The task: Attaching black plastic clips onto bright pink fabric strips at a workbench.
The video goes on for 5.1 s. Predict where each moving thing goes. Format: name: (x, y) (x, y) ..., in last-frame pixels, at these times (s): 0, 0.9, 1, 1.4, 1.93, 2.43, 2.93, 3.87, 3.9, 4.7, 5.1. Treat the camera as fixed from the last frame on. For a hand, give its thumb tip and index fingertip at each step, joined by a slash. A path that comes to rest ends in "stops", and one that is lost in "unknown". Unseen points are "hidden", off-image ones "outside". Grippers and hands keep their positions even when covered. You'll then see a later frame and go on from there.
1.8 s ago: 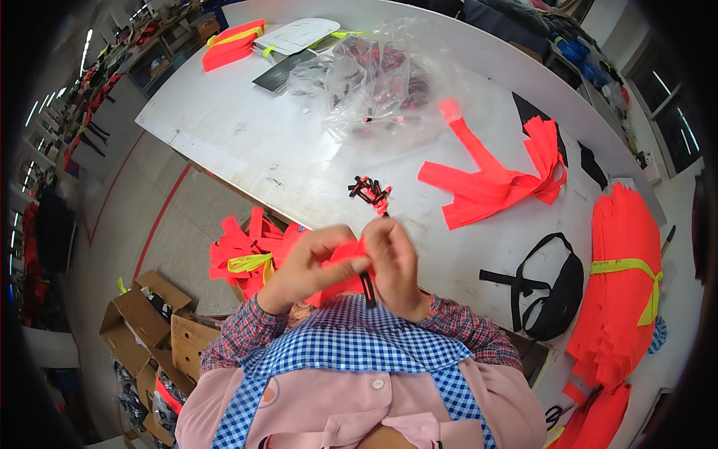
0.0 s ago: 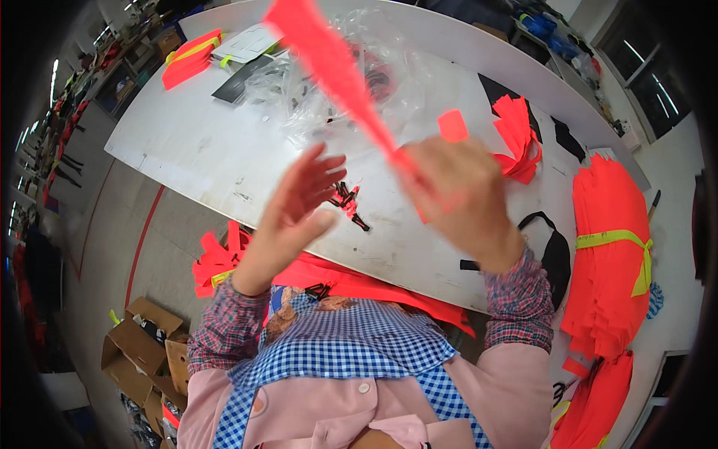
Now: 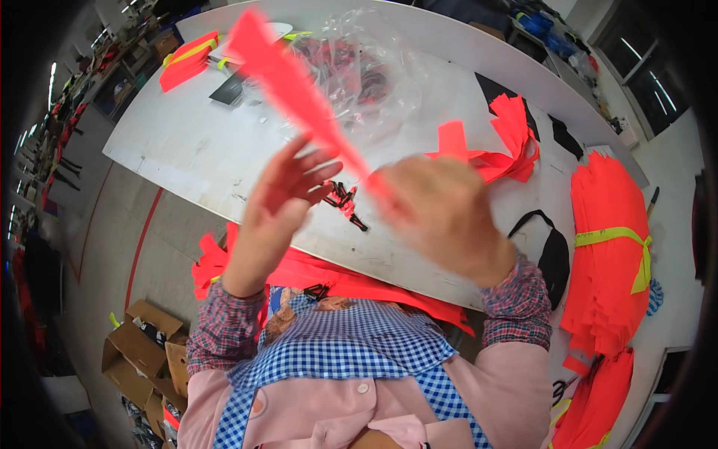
bright pink fabric strip: (342, 152) (310, 261) (308, 285) (313, 285) (312, 281) (303, 274) (310, 258) (310, 261) (310, 261) (304, 284) (309, 272)
black plastic clip: hidden hidden hidden hidden hidden (356, 179) (333, 249) (304, 249) (304, 248) (288, 248) (294, 268)
left hand: (315, 206)/(313, 145) (318, 257)/(327, 235) (319, 251)/(329, 230) (321, 265)/(328, 248) (313, 271)/(319, 257) (304, 259)/(306, 242) (317, 255)/(322, 236) (318, 256)/(321, 233) (318, 256)/(320, 230) (310, 258)/(320, 234) (313, 270)/(321, 243)
right hand: (385, 194)/(396, 189) (333, 254)/(333, 240) (330, 259)/(330, 247) (331, 260)/(334, 258) (338, 226)/(339, 235) (365, 189)/(365, 187) (331, 248)/(333, 231) (325, 255)/(324, 238) (327, 253)/(325, 238) (329, 251)/(330, 253) (324, 264)/(321, 249)

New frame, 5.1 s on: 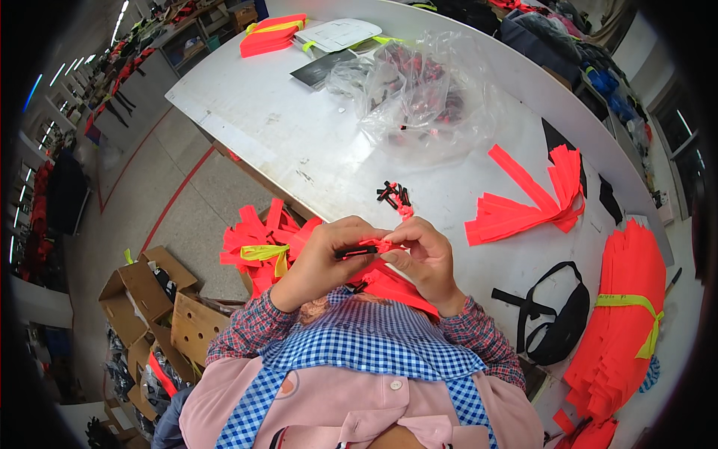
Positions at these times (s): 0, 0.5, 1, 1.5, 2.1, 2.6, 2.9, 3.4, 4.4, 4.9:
bright pink fabric strip: (375, 257) (369, 264) (367, 263) (368, 265) (369, 264) (374, 250) (376, 242) (375, 242) (328, 262) (365, 271)
left hand: (373, 259)/(388, 234) (369, 270)/(386, 251) (372, 270)/(388, 252) (370, 273)/(387, 255) (369, 273)/(383, 257) (378, 261)/(387, 250) (375, 245)/(383, 231) (377, 234)/(380, 227) (320, 258)/(301, 245) (350, 280)/(355, 262)
right hand: (387, 254)/(387, 240) (379, 268)/(386, 253) (378, 268)/(386, 255) (378, 271)/(385, 258) (375, 269)/(386, 258) (381, 256)/(392, 247) (382, 246)/(390, 237) (343, 273)/(335, 248) (335, 276)/(336, 258) (378, 275)/(380, 257)

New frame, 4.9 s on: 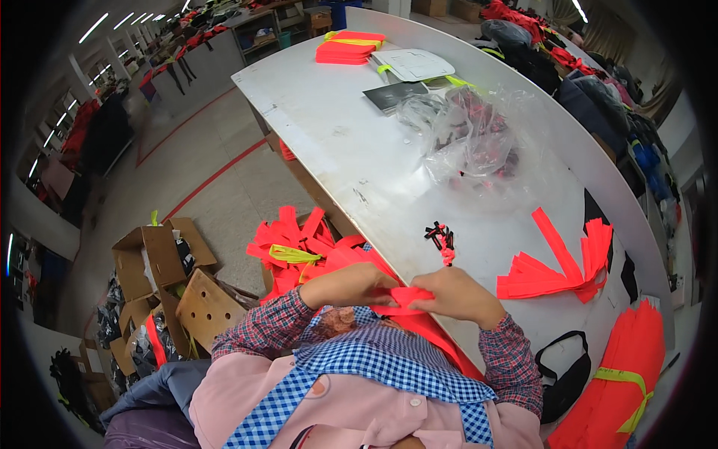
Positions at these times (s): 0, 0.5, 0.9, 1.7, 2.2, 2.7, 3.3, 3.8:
bright pink fabric strip: (405, 301) (425, 270) (418, 282) (410, 287) (421, 285) (415, 287) (411, 272) (424, 277)
black plastic clip: hidden hidden hidden hidden hidden hidden (470, 235) (444, 269)
left hand: (390, 307)/(398, 291) (425, 276)/(432, 261) (417, 278)/(432, 260) (409, 277)/(420, 263) (421, 278)/(429, 265) (419, 287)/(426, 276) (415, 271)/(416, 264) (427, 278)/(436, 267)
right hand: (417, 308)/(421, 292) (443, 261)/(442, 257) (435, 270)/(428, 269) (422, 273)/(413, 275) (433, 271)/(426, 273) (458, 254)/(457, 257) (469, 249)/(466, 251) (443, 277)/(450, 265)

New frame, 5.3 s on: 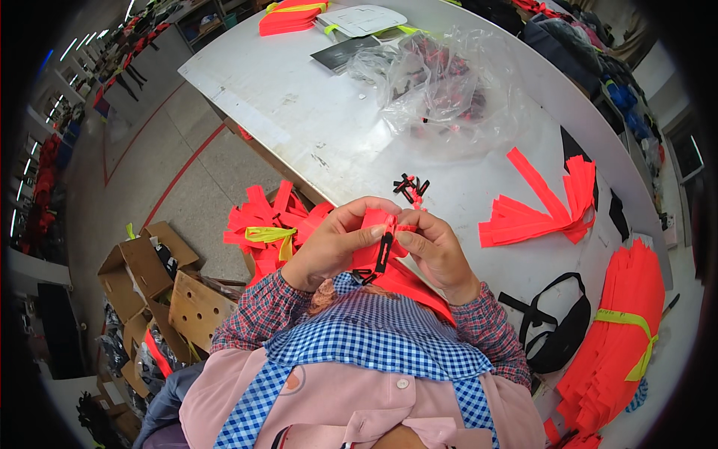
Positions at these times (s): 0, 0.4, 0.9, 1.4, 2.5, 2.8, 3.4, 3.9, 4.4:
bright pink fabric strip: (374, 237) (378, 242) (378, 232) (375, 252) (378, 255) (377, 255) (376, 257) (376, 257) (378, 249)
black plastic clip: (384, 251) (391, 258) (396, 252) hidden (388, 271) (388, 272) (387, 274) (386, 274) (390, 264)
left hand: (382, 226)/(395, 205) (387, 236)/(403, 223) (386, 241)/(396, 218) (380, 250)/(391, 242) (384, 261)/(393, 252) (383, 256)/(392, 251) (382, 260)/(392, 254) (381, 258)/(390, 253) (388, 246)/(387, 243)
right hand: (402, 233)/(396, 234) (405, 239)/(398, 241) (400, 238)/(400, 223) (385, 260)/(397, 243) (386, 263)/(398, 250) (384, 263)/(396, 252) (386, 264)/(398, 253) (384, 266)/(395, 256) (394, 242)/(396, 243)

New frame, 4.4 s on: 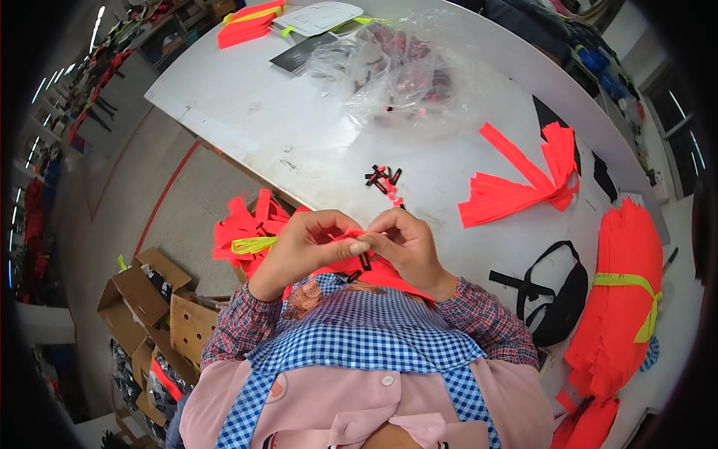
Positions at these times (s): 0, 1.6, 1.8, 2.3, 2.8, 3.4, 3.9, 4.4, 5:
bright pink fabric strip: (517, 157) (517, 161) (521, 164) (514, 158) (583, 119) (262, 42) (343, 213) (356, 235) (373, 245)
left hand: (359, 243)/(359, 239) (528, 441)/(537, 425) (552, 376)/(556, 355) (589, 333)/(586, 311) (620, 324)/(612, 301) outside (380, 232)/(355, 197) (373, 222)/(376, 204) (367, 245)/(377, 228)
right hand: (366, 237)/(368, 238) (500, 173)/(505, 171) (513, 177)/(518, 166) (515, 163)/(520, 158) (582, 117)/(585, 115) (474, 127)/(477, 67) (395, 201)/(401, 176) (387, 215)/(383, 210) (406, 215)/(406, 212)

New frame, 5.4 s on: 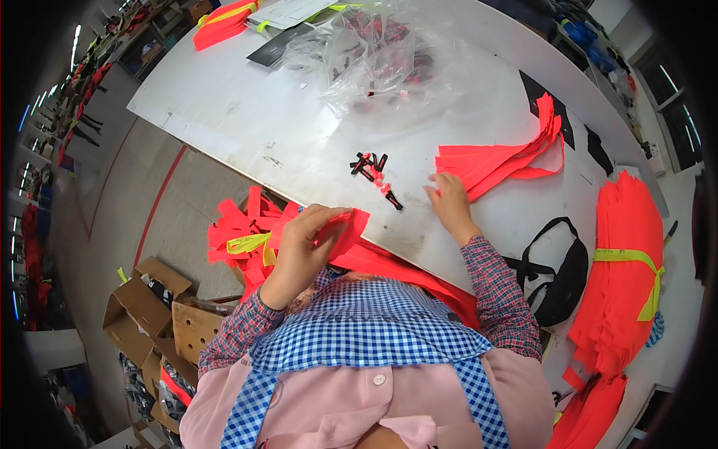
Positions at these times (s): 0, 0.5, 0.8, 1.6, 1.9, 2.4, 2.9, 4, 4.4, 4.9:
bright pink fabric strip: (346, 230) (344, 226) (346, 219) (354, 229) (356, 228) (352, 228) (333, 230) (339, 235) (343, 245) (340, 247)
black plastic clip: (393, 199) (387, 190) (393, 201) (354, 231) (355, 232) (352, 248) (317, 253) hidden hidden hidden
left hand: (337, 232)/(349, 211) (337, 228)/(344, 210) (340, 223)/(349, 206) (354, 231)/(362, 212) (357, 231)/(364, 213) (353, 224)/(358, 212) (336, 210)/(350, 191) (343, 240)/(355, 222) (347, 244)/(356, 233) (346, 247)/(356, 237)
right hand: (429, 187)/(436, 177) (384, 189)/(389, 186) (399, 180)/(396, 179) (380, 221)/(377, 197) (380, 221)/(377, 200) (378, 218)/(376, 197) (367, 222)/(361, 221) (356, 240)/(358, 224) (354, 250)/(357, 234) (353, 254)/(355, 240)

